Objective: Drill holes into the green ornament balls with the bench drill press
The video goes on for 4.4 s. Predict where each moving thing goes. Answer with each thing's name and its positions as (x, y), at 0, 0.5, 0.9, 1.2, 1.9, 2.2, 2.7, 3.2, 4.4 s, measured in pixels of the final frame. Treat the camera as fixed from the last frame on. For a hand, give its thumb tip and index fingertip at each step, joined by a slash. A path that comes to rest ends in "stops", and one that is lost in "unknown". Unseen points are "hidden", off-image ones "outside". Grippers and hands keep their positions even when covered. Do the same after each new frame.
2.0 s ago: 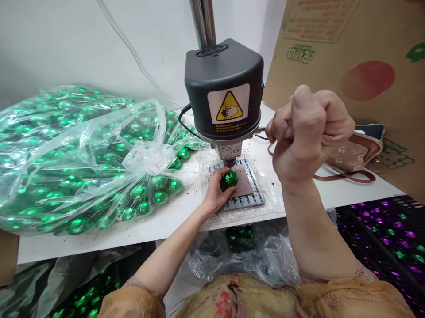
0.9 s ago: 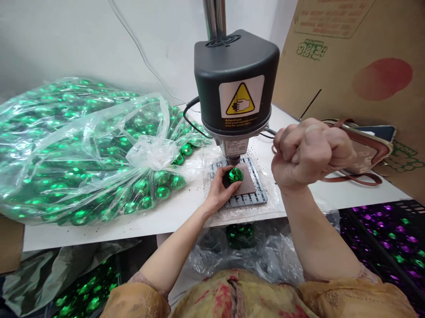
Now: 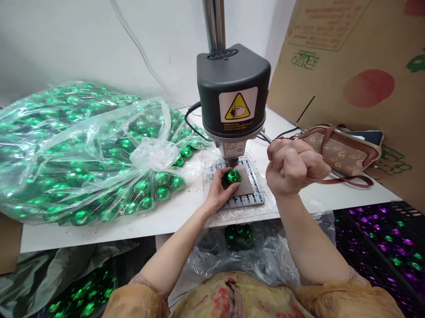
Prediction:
drill press lever with red knob: (270, 143) (275, 127) (271, 127) (270, 126) (272, 127) (273, 128) (272, 128) (272, 129) (269, 140)
green ornament ball: (232, 178) (231, 181) (250, 248) hidden hidden hidden hidden hidden hidden
green ornament ball: hidden hidden hidden hidden (214, 163) (225, 171) (231, 174) (234, 178) (235, 177)
left hand: (240, 182)/(231, 170) (239, 183)/(228, 174) (250, 229)/(245, 208) (197, 149)/(193, 151) (210, 158)/(209, 155) (228, 174)/(220, 166) (233, 183)/(228, 169) (239, 184)/(231, 170) (239, 185)/(230, 171)
right hand: (283, 153)/(292, 171) (293, 59)/(298, 113) (293, 67)/(297, 112) (295, 67)/(298, 113) (297, 72)/(299, 118) (302, 71)/(297, 119) (304, 79)/(296, 123) (306, 82)/(296, 126) (287, 144)/(300, 165)

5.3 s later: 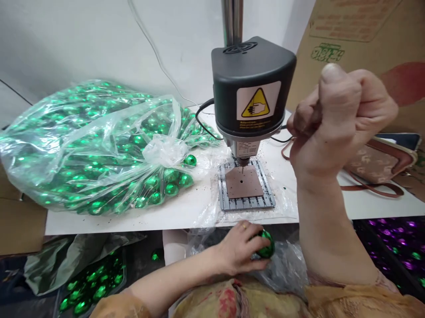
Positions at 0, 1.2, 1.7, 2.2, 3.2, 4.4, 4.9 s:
drill press lever with red knob: (290, 126) (306, 121) (340, 106) (346, 113) (302, 132) (297, 135) (294, 134)
right hand: (330, 69)/(325, 120) (330, 68)/(323, 120) (335, 73)/(322, 112) (357, 82)/(316, 123) (342, 87)/(312, 139) (353, 90)/(321, 133) (345, 97)/(325, 141)

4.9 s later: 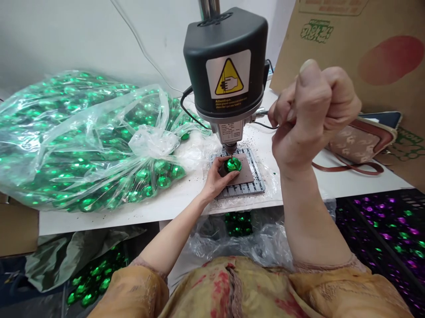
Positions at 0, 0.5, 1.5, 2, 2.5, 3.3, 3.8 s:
drill press lever with red knob: (270, 112) (265, 120) (266, 111) (264, 109) (264, 106) (267, 108) (268, 109)
green ornament ball: (185, 137) (185, 137) (185, 137) (185, 137) (189, 134) (223, 160) (232, 164)
left hand: (240, 170)/(230, 159) (239, 171)/(231, 158) (238, 173)/(227, 163) (213, 170)/(216, 165) (197, 136)/(196, 133) (228, 166)/(223, 155) (240, 173)/(232, 157)
right hand: (313, 64)/(301, 118) (304, 106)/(300, 139) (298, 54)/(303, 108) (304, 43)/(303, 93) (306, 49)/(298, 116) (307, 51)/(292, 111) (309, 64)/(294, 117)

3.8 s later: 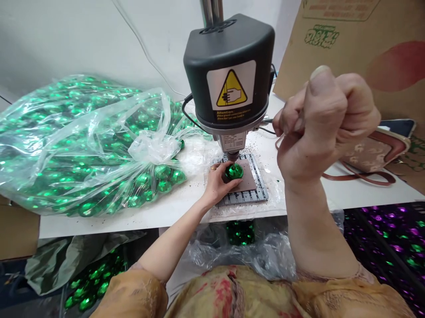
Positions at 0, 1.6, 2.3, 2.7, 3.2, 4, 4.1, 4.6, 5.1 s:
green ornament ball: hidden hidden hidden (196, 146) (221, 170) (231, 169) (232, 169) (235, 173) (235, 172)
left hand: (242, 179)/(234, 163) (231, 197)/(230, 185) (186, 149)/(186, 145) (195, 142)/(197, 139) (215, 165)/(218, 159) (236, 176)/(229, 161) (236, 176)/(229, 161) (241, 178)/(231, 165) (241, 178)/(232, 165)
right hand: (324, 76)/(303, 129) (318, 59)/(310, 118) (322, 62)/(304, 124) (323, 65)/(305, 126) (322, 70)/(304, 129) (326, 76)/(317, 127) (326, 77)/(316, 127) (325, 80)/(314, 129) (311, 117)/(310, 155)

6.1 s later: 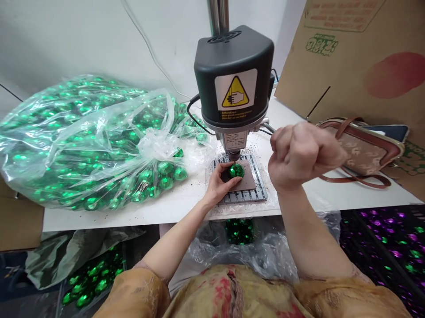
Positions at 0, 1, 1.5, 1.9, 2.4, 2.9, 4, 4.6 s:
drill press lever with red knob: (274, 132) (272, 120) (273, 118) (272, 122) (275, 122) (274, 122) (272, 136) (272, 114)
green ornament ball: hidden hidden hidden (218, 167) (229, 169) (235, 172) (236, 173) (247, 212)
left hand: (242, 177)/(233, 165) (206, 144)/(206, 137) unknown
right hand: (296, 126)/(295, 157) (309, 73)/(296, 125) (308, 76)/(300, 127) (311, 74)/(300, 126) (317, 75)/(303, 124) (315, 77)/(305, 128) (285, 149)/(291, 167) (309, 35)/(303, 88)

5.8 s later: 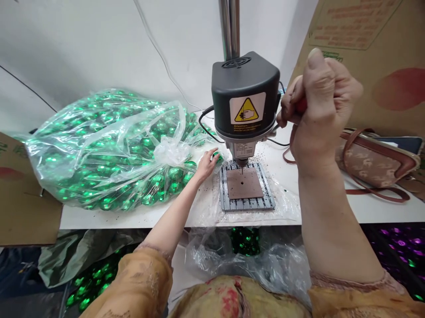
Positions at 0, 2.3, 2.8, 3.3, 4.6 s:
drill press lever with red knob: (280, 123) (280, 113) (281, 114) (286, 130) (279, 144)
green ornament ball: (216, 158) (242, 172) (246, 178) stops
left hand: (219, 155)/(218, 151) (242, 176)/(239, 165) (248, 185)/(240, 170) stops
right hand: (322, 44)/(301, 101) (281, 63)/(283, 53) (287, 60)/(289, 47) (336, 54)/(312, 128) (291, 157)/(303, 178)

